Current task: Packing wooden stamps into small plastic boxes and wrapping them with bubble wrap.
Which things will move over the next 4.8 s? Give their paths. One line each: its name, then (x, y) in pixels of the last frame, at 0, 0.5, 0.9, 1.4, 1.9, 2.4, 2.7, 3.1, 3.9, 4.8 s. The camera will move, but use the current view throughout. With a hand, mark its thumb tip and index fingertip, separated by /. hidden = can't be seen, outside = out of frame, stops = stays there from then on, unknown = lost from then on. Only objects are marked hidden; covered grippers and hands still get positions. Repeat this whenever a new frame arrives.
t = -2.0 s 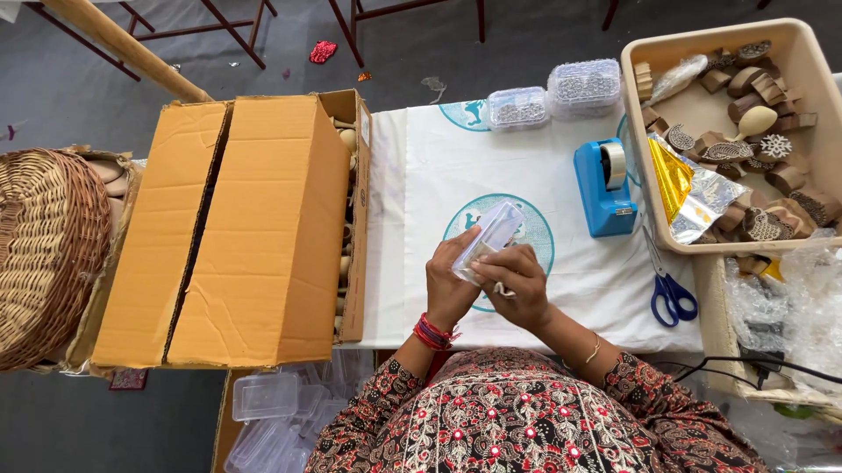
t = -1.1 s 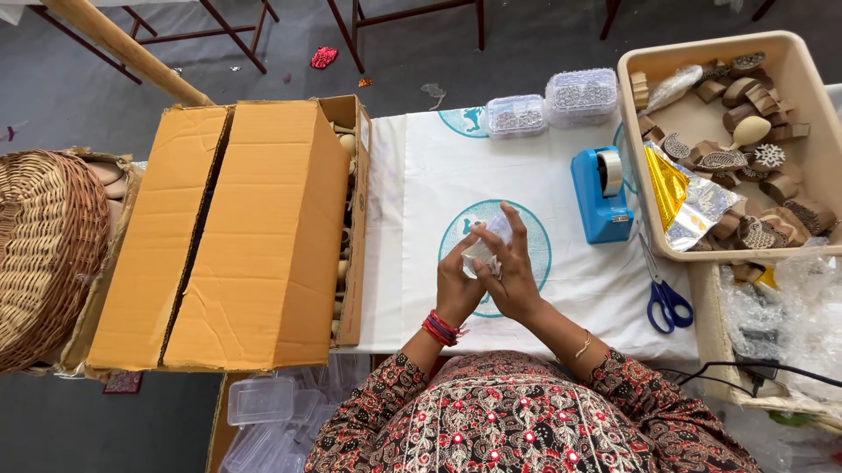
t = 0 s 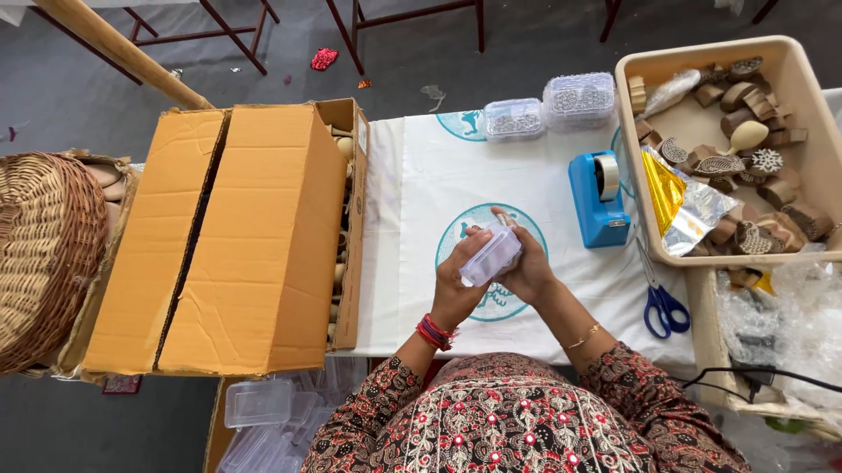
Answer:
clear plastic box with hinged lid: (491, 256) (480, 238) (479, 233) (489, 234) (494, 233) (488, 233) (484, 241) (473, 247) (473, 230) (447, 223)
small whitish wiping cloth: (505, 223) (493, 246) (482, 248) (481, 255) (487, 247) (489, 247) (516, 216) (491, 204) (510, 199) (467, 198)
left hand: (494, 267)/(486, 229) (490, 268)/(472, 226) (484, 259)/(465, 223) (488, 264)/(471, 224) (492, 268)/(479, 230) (487, 262)/(471, 233) (489, 272)/(465, 240) (469, 282)/(446, 247) (449, 246)/(452, 201) (416, 215)/(434, 200)
right hand: (515, 222)/(491, 207) (477, 251)/(499, 209) (479, 254)/(484, 241) (484, 257)/(488, 249) (494, 255)/(493, 242) (495, 249)/(500, 241) (529, 212)/(520, 207) (505, 202)/(481, 203) (504, 206)/(502, 207) (475, 211)/(472, 178)

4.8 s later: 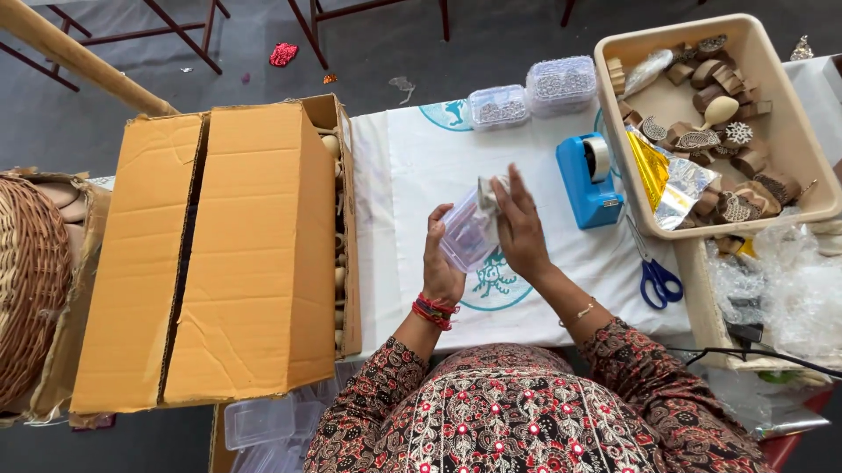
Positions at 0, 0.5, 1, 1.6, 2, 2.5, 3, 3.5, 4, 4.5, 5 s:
clear plastic box with hinged lid: (468, 230) (468, 228) (477, 234) (477, 230) (475, 233) (482, 242) (481, 247) (479, 241) (477, 242) (489, 234) (480, 250)
small whitish wiping cloth: (487, 204) (490, 205) (497, 204) (480, 256) (470, 219) (489, 200) (490, 204) (490, 203) (490, 202) (478, 270) (480, 245)
left hand: (438, 224)/(451, 207) (450, 227)/(456, 207) (452, 225)/(465, 210) (444, 226)/(457, 208) (446, 227)/(460, 211) (458, 231)/(470, 210) (453, 233)/(469, 216) (451, 231)/(468, 212) (449, 228)/(470, 209) (450, 225)/(468, 209) (507, 270)/(502, 251)
right hand: (496, 216)/(491, 183) (489, 230)/(494, 190) (496, 223)/(503, 186) (481, 256)/(474, 232) (469, 248)/(475, 206) (486, 228)/(492, 189) (478, 237)/(485, 192) (483, 239)/(489, 195) (484, 242)/(488, 200) (478, 283)/(475, 267) (491, 258)/(472, 244)

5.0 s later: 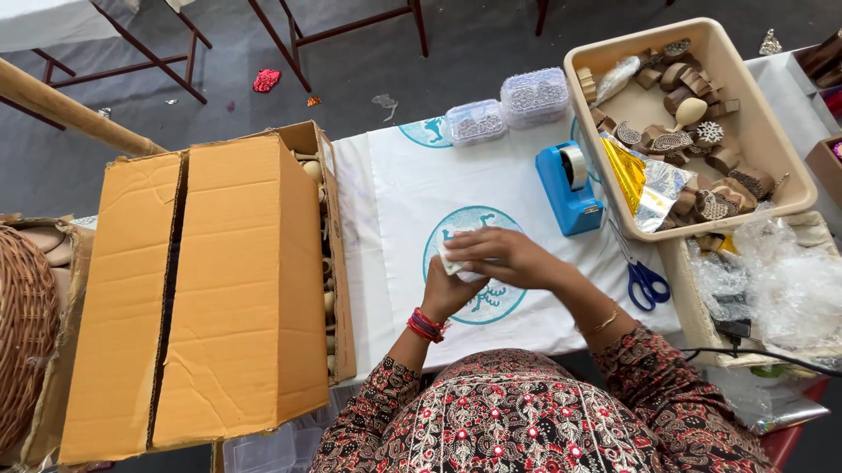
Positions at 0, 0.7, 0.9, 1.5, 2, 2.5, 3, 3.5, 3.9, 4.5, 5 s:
clear plastic box with hinged lid: (463, 258) (496, 272) (494, 276) (490, 268) (453, 236) (461, 241) (433, 227) (489, 223) (502, 227) (527, 204) (524, 217)
small whitish wiping cloth: (455, 255) (529, 262) (524, 269) (495, 267) (473, 265) (539, 232) (583, 210) (636, 169) stops
small dark carved wooden stamp: hidden (460, 243) (460, 243) (460, 243) (460, 243) (460, 243) (460, 243) (463, 236) (465, 231) (467, 223) hidden
leaf-patterned wooden stamp: hidden (480, 238) (480, 238) (480, 238) (480, 238) (480, 238) (480, 238) hidden hidden hidden (457, 236)
left hand: (491, 276)/(484, 258) (493, 290)/(458, 248) (495, 292)/(464, 237) (486, 283)/(474, 238) (432, 239)/(427, 228) (439, 249)/(432, 243) (415, 225)/(397, 220) (481, 240)/(458, 204) (490, 243)/(473, 209) (479, 216)/(468, 206) (474, 245)/(455, 223)
right hand: (471, 266)/(452, 254) (508, 265)/(494, 256) (498, 268)/(485, 262) (492, 250)/(484, 256) (476, 257)/(472, 227) (464, 262)/(464, 272) (533, 257)/(548, 220) (516, 235)/(525, 187) (523, 252)/(543, 207) (540, 244)/(563, 176) (535, 256)/(554, 190)

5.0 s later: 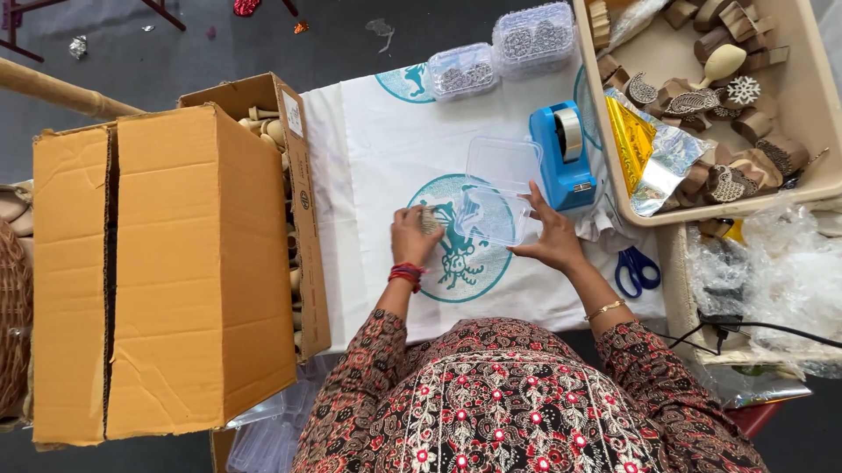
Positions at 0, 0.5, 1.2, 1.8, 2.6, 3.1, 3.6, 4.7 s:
clear plastic box with hinged lid: (496, 208) (443, 218) (450, 224) (452, 227) (444, 230) (444, 226) (445, 227) (437, 231)
leaf-patterned wooden stamp: (429, 219) (456, 231) (463, 230) (466, 232) (461, 235) (459, 223) stops
left hand: (446, 232)/(426, 206) (469, 245)/(451, 220) (445, 246)/(438, 232) (443, 248)/(437, 233) (400, 219)/(410, 208) (428, 258)/(427, 245) stops
right hand: (507, 251)/(532, 178) (470, 261)/(468, 201) (464, 270)/(461, 236) (473, 253)/(467, 239) (468, 226)/(469, 209) (468, 245)/(466, 230) (467, 247)/(470, 231) (701, 199)/(710, 193)

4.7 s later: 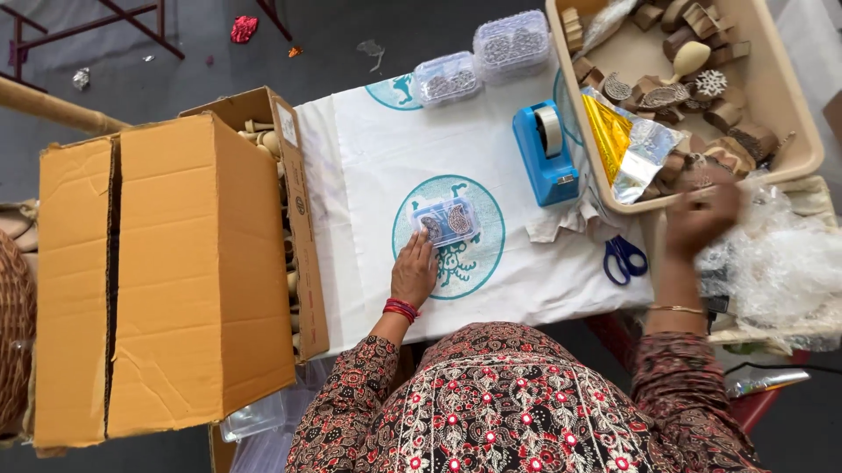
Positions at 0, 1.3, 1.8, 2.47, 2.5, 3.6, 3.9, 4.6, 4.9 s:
small clear bubble wrap sheet: hidden (493, 215) (435, 213) (432, 222) (427, 223) (318, 211) (396, 223) (430, 211) (455, 205)
crumpled bunch of bubble wrap: (776, 263) (552, 225) (573, 217) (568, 268) (555, 267) (713, 222) (709, 216) (718, 228) (718, 228)
left hand: (434, 258)/(430, 243) (479, 225)/(481, 211) (359, 198)/(369, 189) (355, 198)/(399, 192) (352, 200)/(399, 193) (280, 222)/(328, 194) (312, 207)/(367, 177) (377, 214)/(409, 188) (432, 219)/(436, 206)
right hand: (687, 179)/(695, 174) (508, 260)/(519, 223) (579, 237)/(582, 218) (515, 257)/(493, 199) (507, 259)/(479, 202) (688, 233)/(701, 222) (693, 226)/(704, 219) (453, 224)/(446, 217) (470, 202)/(468, 198)

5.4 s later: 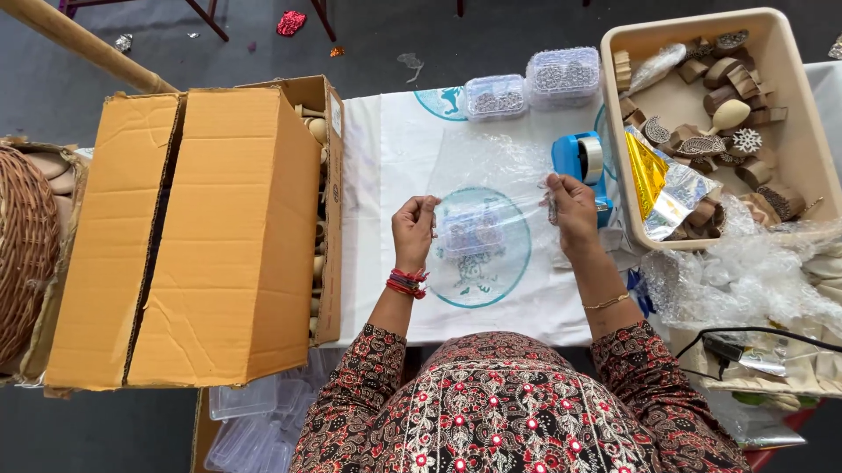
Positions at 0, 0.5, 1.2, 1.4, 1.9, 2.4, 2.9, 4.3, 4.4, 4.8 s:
clear plastic box with hinged lid: (472, 233) (472, 233) (472, 233) (472, 233) (484, 222) (540, 196) (497, 214) (460, 224) stops
small dark carved wooden stamp: (458, 238) (458, 238) (458, 238) (458, 238) (473, 229) (527, 191) hidden (451, 231) stops
leaf-patterned wooden stamp: (487, 233) (487, 233) (487, 233) (487, 233) (500, 227) (555, 207) hidden (470, 228) stops
small clear bubble wrap sheet: (489, 177) (476, 187) (428, 216) (409, 216) (403, 206) (461, 215) (468, 204) stops
left hand: (431, 197)/(441, 203) (412, 202)/(421, 207) (369, 222)/(379, 222) (353, 229)/(363, 228) (402, 235)/(373, 213) (491, 249)/(473, 209) (480, 239)/(472, 205) (432, 254)/(434, 251) (432, 237)/(434, 237) (436, 233)/(429, 226)
right hand: (554, 174)/(544, 185) (538, 178)/(533, 186) (502, 205)/(502, 202) (491, 234)/(500, 196) (500, 254)/(500, 221) (546, 234)/(560, 199) (509, 237)/(513, 210) (486, 268)/(485, 261) (483, 258)/(485, 248) (486, 234)/(486, 231)

